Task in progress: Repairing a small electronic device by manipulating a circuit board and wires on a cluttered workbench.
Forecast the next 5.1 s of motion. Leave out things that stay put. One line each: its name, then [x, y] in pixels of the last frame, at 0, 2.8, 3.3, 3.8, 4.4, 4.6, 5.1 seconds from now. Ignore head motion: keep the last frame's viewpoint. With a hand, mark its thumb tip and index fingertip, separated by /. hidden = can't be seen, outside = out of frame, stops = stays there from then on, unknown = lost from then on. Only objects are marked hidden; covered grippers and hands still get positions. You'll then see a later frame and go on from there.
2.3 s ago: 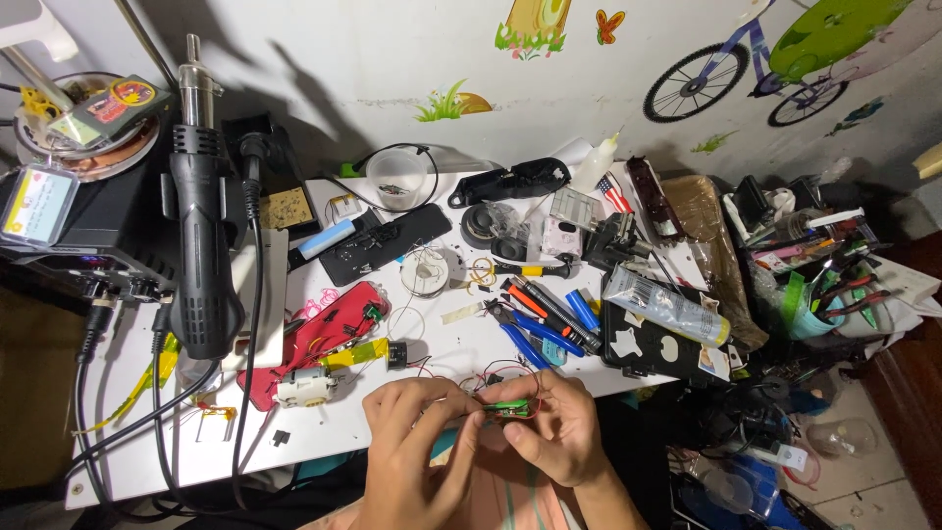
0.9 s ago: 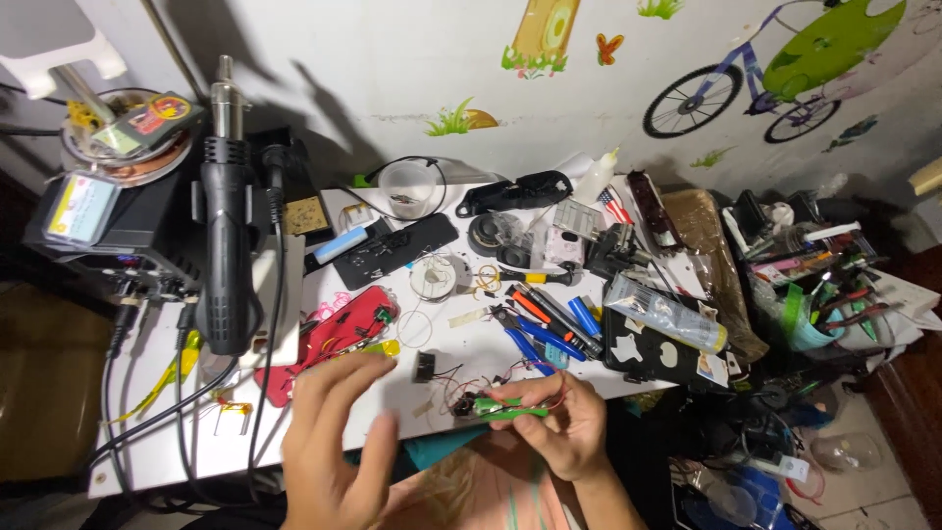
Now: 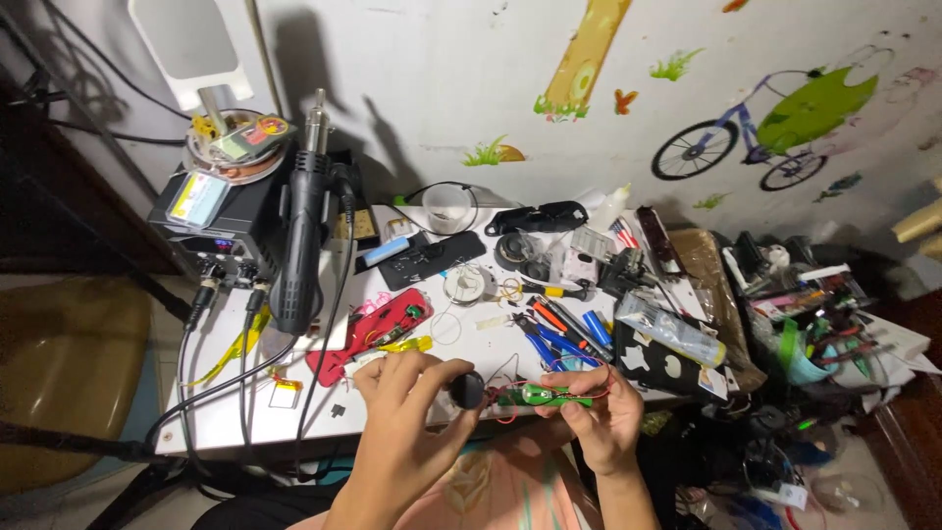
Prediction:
green cylindrical battery with wires: [553, 396] hidden outside outside [497, 442] [429, 425] [353, 399]
round black component with red wires: [465, 390] hidden hidden hidden [433, 520] [349, 496] [260, 495]
black-handled soldering iron: [346, 188] [346, 188] [346, 188] [346, 188] [346, 188] [346, 188] [368, 185]

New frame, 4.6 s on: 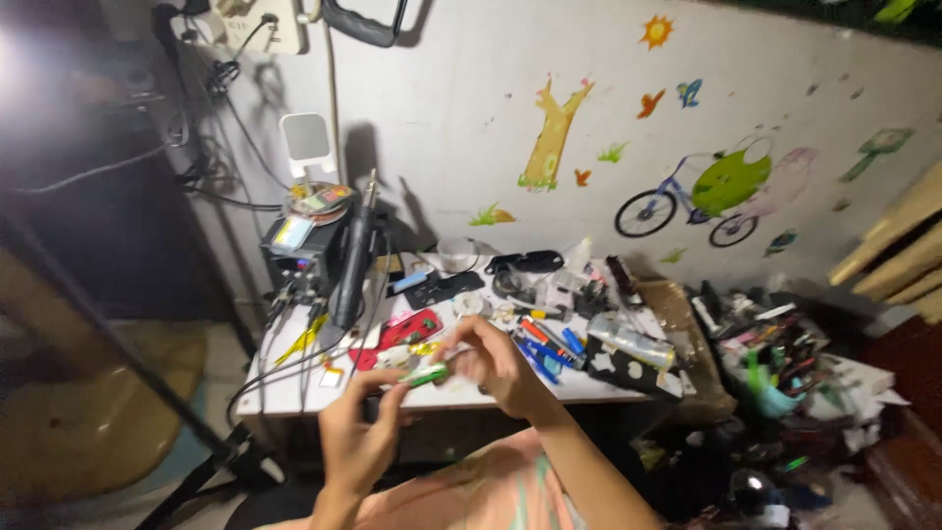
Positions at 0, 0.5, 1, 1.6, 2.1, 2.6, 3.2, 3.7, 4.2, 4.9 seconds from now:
green cylindrical battery with wires: [427, 377] [378, 369] [391, 372] [450, 375] [447, 370] [447, 383] [450, 383] [448, 372] stops
round black component with red wires: [372, 405] [324, 411] [337, 409] hidden hidden hidden hidden hidden hidden hidden
black-handled soldering iron: [384, 230] [389, 236] [443, 239] [535, 355] [508, 339] [537, 447] [514, 412] [510, 404] [569, 475] [525, 338]
left hand: [400, 385]/[400, 380] [350, 380]/[348, 382] [368, 382]/[364, 382] [434, 382]/[430, 383] [429, 374]/[430, 377] [435, 384]/[430, 383] [435, 380]/[435, 380] [431, 368]/[435, 372] [435, 370]/[432, 379] [412, 310]/[411, 314]
right hand: [456, 359]/[452, 354] [404, 247]/[386, 225] [443, 238]/[439, 233] [549, 380]/[556, 369] [531, 357]/[524, 360] [566, 471]/[568, 462] [545, 445]/[541, 424] [543, 426]/[538, 414] [595, 483]/[586, 494] [551, 374]/[558, 370]

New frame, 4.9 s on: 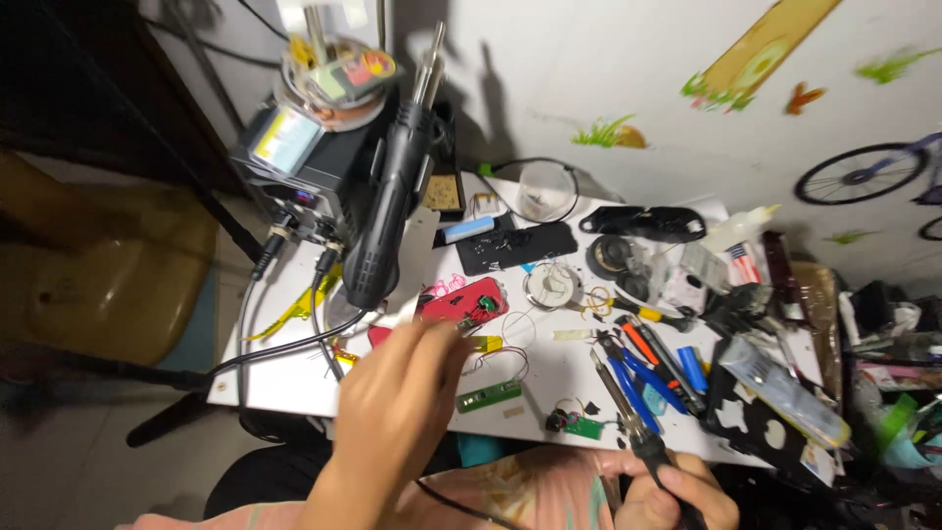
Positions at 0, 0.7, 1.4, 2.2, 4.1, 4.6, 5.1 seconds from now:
round black component with red wires: hidden [419, 272] [151, 401] [276, 424] hidden hidden hidden
black-handled soldering iron: [651, 449] [719, 512] [492, 136] hidden hidden hidden hidden
left hand: [459, 340]/[456, 344] [471, 269]/[464, 247] [192, 361]/[253, 372] [294, 455]/[293, 377] unknown
right hand: [672, 501]/[676, 474] [694, 493]/[689, 455] [469, 115]/[472, 123] [651, 120]/[642, 91] unknown

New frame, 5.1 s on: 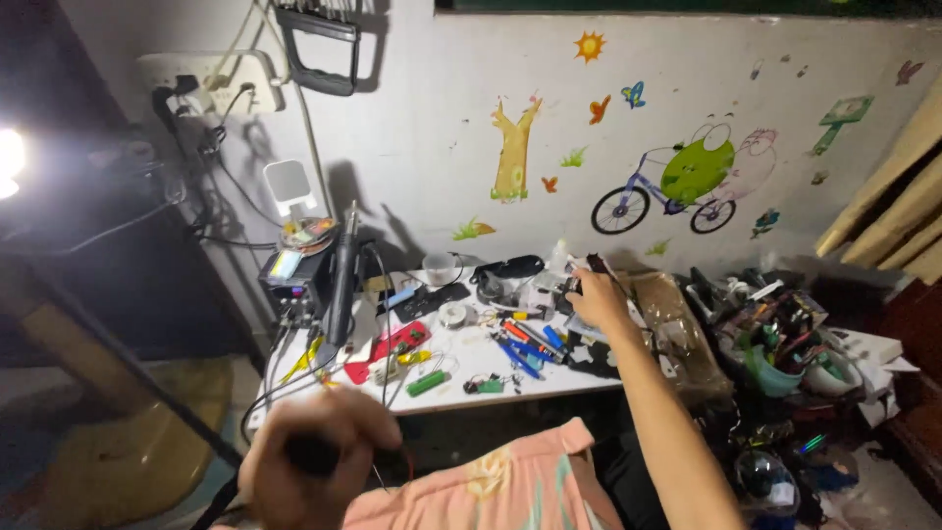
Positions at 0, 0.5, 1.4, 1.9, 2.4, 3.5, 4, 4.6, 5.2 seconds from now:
round black component with red wires: [311, 452] [424, 335] [441, 344] [440, 352] [446, 354] hidden hidden hidden hidden
small black vise: [580, 290] [477, 304] [471, 335] [471, 337] [475, 344] [475, 343] [469, 349] stops
left hand: [368, 449]/[345, 445] [445, 332]/[437, 335] [454, 353]/[445, 343] [447, 349]/[439, 352] [454, 360]/[451, 343] [436, 364]/[449, 341] [424, 357]/[438, 346] [444, 345]/[441, 344] [448, 353]/[448, 338]
right hand: [568, 295]/[574, 274] [483, 320]/[479, 297] [473, 352]/[468, 327] stops

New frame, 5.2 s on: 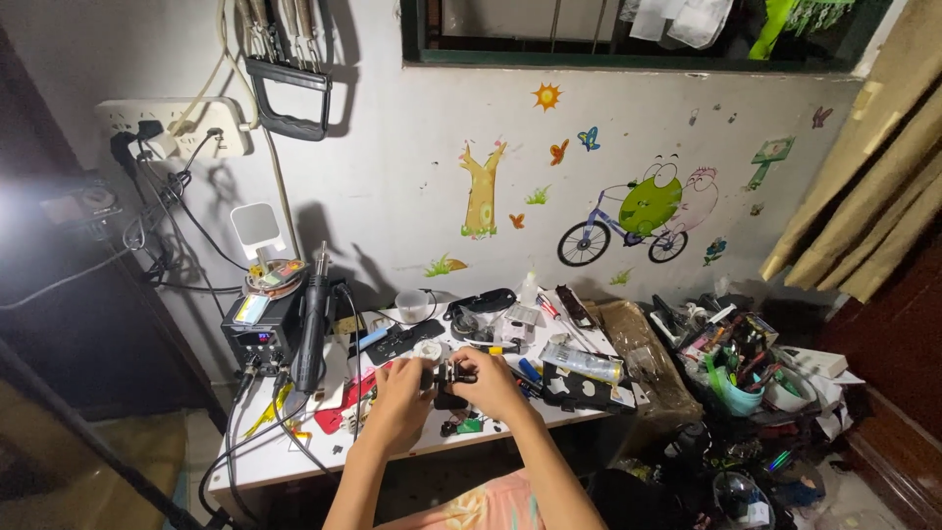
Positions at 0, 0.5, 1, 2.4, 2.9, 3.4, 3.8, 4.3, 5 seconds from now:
round black component with red wires: hidden [414, 368] [422, 372] hidden hidden hidden [372, 482] [370, 485] [361, 485]
small black vise: [452, 381] [450, 383] [454, 382] hidden hidden [402, 501] [405, 513] [403, 512] [400, 500]
left hand: [431, 391]/[429, 376] [428, 371]/[419, 373] [430, 380]/[421, 378] unknown

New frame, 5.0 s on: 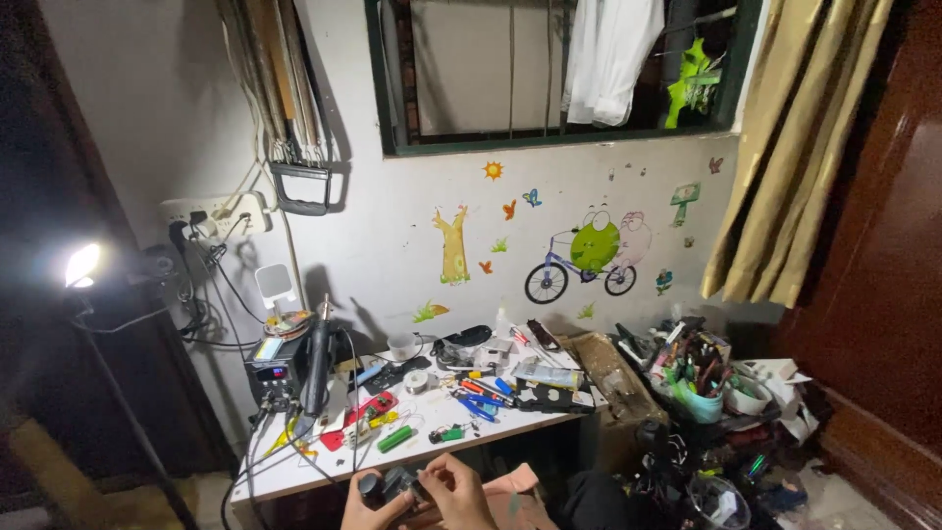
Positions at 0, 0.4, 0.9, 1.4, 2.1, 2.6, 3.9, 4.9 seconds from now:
left hand: [412, 487]/[383, 480] [407, 485]/[381, 480] [403, 482]/[377, 482] [406, 485]/[381, 476] [409, 491]/[385, 485] [406, 491]/[385, 480] [426, 503]/[396, 471] [418, 499]/[388, 486]
right hand: [421, 469]/[425, 479] [432, 476]/[419, 470] [423, 484]/[422, 484] [428, 483]/[418, 479] [444, 480]/[431, 478] [433, 470]/[425, 479] [432, 472]/[431, 485] [434, 481]/[428, 476]

